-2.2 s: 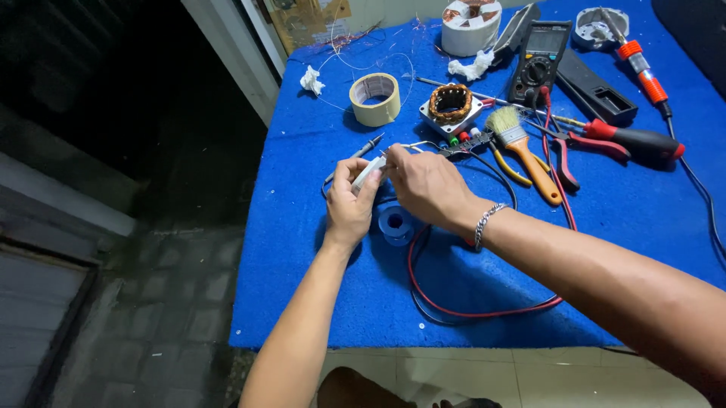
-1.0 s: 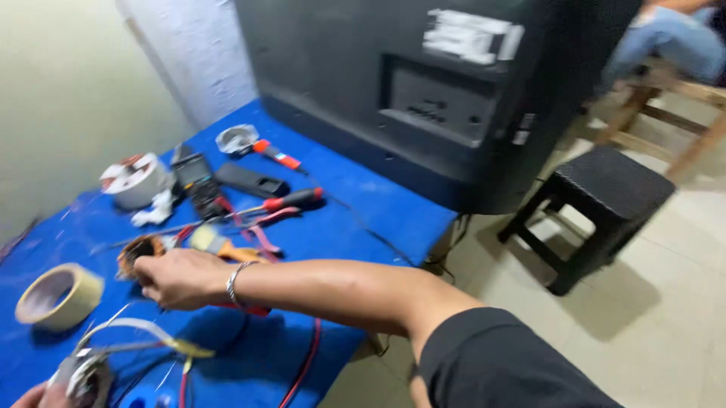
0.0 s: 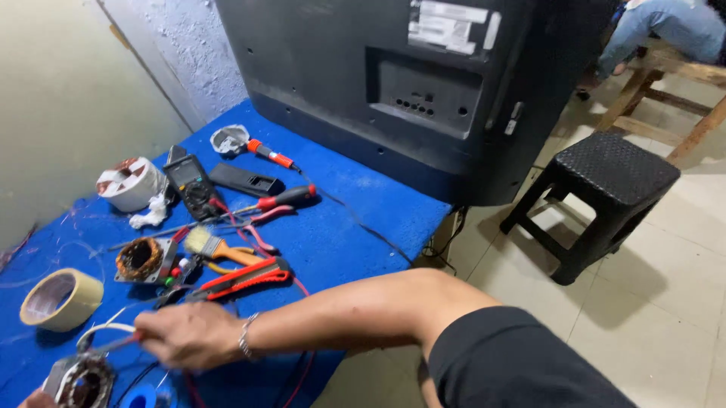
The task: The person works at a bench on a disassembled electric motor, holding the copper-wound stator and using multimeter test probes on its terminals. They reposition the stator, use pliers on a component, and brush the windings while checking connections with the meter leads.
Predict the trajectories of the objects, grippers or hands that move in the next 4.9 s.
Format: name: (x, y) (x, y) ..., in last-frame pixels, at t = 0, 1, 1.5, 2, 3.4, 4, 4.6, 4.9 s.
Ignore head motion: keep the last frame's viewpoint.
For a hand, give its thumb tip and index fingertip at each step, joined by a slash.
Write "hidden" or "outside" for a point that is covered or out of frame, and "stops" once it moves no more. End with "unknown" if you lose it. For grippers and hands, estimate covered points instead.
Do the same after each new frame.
copper-wound stator with white lead: (79, 384) (60, 403) (64, 406) stops
grey test probe with black lead: (9, 390) (9, 390) (9, 390) (9, 390) outside outside outside outside
test probe with red lead: (133, 339) (184, 336) (146, 359) (143, 356) (153, 337) (110, 381) stops
left hand: (25, 383)/(33, 376) (59, 400)/(24, 403) (44, 403)/(27, 400) outside outside outside outside outside
right hand: (142, 347)/(143, 340) (171, 325)/(148, 313) (169, 390)/(140, 357) (173, 386)/(142, 363) (153, 351)/(145, 344) (127, 389)/(102, 376) (130, 389)/(98, 378) (132, 385)/(105, 372)

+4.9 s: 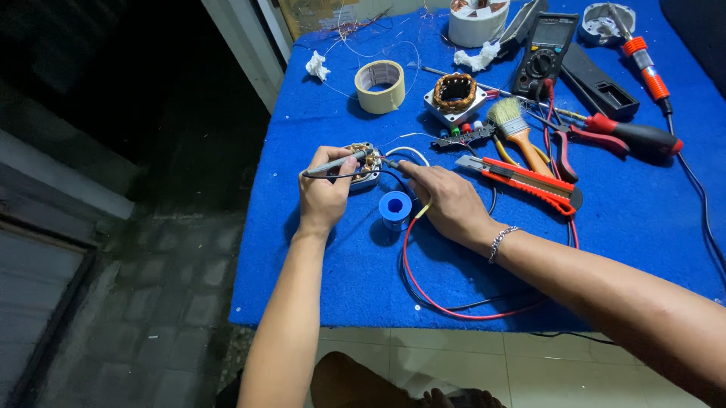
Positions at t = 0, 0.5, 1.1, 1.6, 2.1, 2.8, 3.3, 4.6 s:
grey test probe with black lead: (337, 162) (335, 164) (336, 164) (336, 166) (336, 174) (434, 131) (448, 131) (452, 133)
test probe with red lead: (404, 171) (403, 173) (405, 171) (488, 151) (510, 154) (511, 149) (506, 155) (506, 153)
left hand: (353, 157)/(349, 154) (354, 158)/(351, 154) (355, 158)/(352, 155) (354, 159)/(352, 155) (354, 165)/(348, 157) (449, 125)/(441, 119) (468, 128)/(465, 118) (473, 130)/(470, 127)
right hand: (410, 188)/(402, 164) (411, 187)/(404, 164) (415, 189)/(401, 161) (473, 151)/(475, 137) (496, 161)/(499, 147) (497, 168)/(505, 155) (500, 162)/(502, 146) (502, 162)/(504, 144)

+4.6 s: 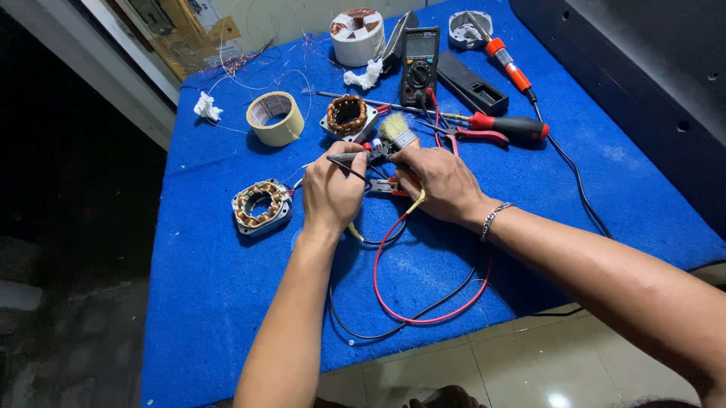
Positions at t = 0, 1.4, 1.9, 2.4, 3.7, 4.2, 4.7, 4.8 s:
grey test probe with black lead: (346, 158) (348, 158) (328, 153) (332, 153) (323, 152) stops
test probe with red lead: (400, 167) (401, 166) (395, 169) (393, 167) (379, 170) stops
left hand: (362, 153)/(361, 149) (363, 155)/(362, 149) (342, 148)/(341, 150) (343, 152)/(343, 155) (336, 151)/(333, 154) stops
right hand: (399, 176)/(397, 158) (402, 178)/(399, 165) (394, 183)/(389, 163) (393, 185)/(390, 165) (395, 193)/(378, 166) stops

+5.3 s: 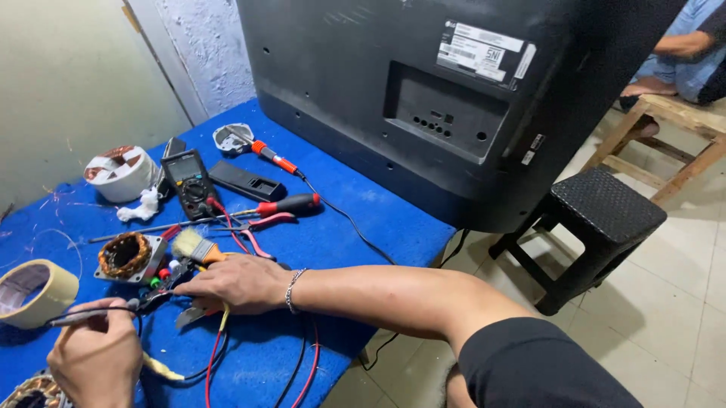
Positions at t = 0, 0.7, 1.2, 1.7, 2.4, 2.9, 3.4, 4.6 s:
grey test probe with black lead: (93, 313) (40, 323) outside outside stops
test probe with red lead: (181, 294) (185, 319) (168, 389) (179, 385) (180, 387) (191, 389) hidden outside
orange utility knife: (202, 312) (202, 312) (202, 312) (202, 312) (202, 312) (202, 312) (202, 312) (187, 313)
left hand: (115, 306)/(117, 312) (25, 315)/(15, 304) outside outside unknown
right hand: (203, 312)/(177, 294) (216, 319)/(177, 312) (230, 357)/(192, 365) (236, 355)/(198, 359) (226, 371)/(203, 360) (225, 371)/(197, 351) (157, 400)/(125, 373) (209, 319)/(199, 303)

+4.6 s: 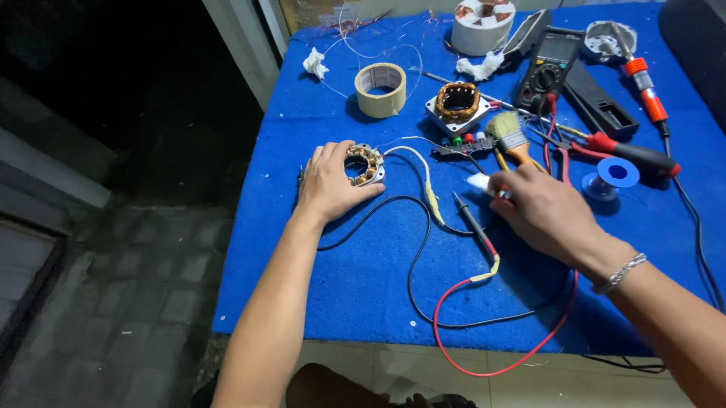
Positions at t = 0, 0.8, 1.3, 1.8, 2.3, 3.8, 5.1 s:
orange utility knife: (499, 192) (451, 209) (458, 217) (449, 216) (438, 216) (430, 219) (432, 219)
right hand: (494, 207)/(493, 187) (391, 170)/(399, 170) (389, 169)/(402, 172) (391, 169)/(398, 171) stops

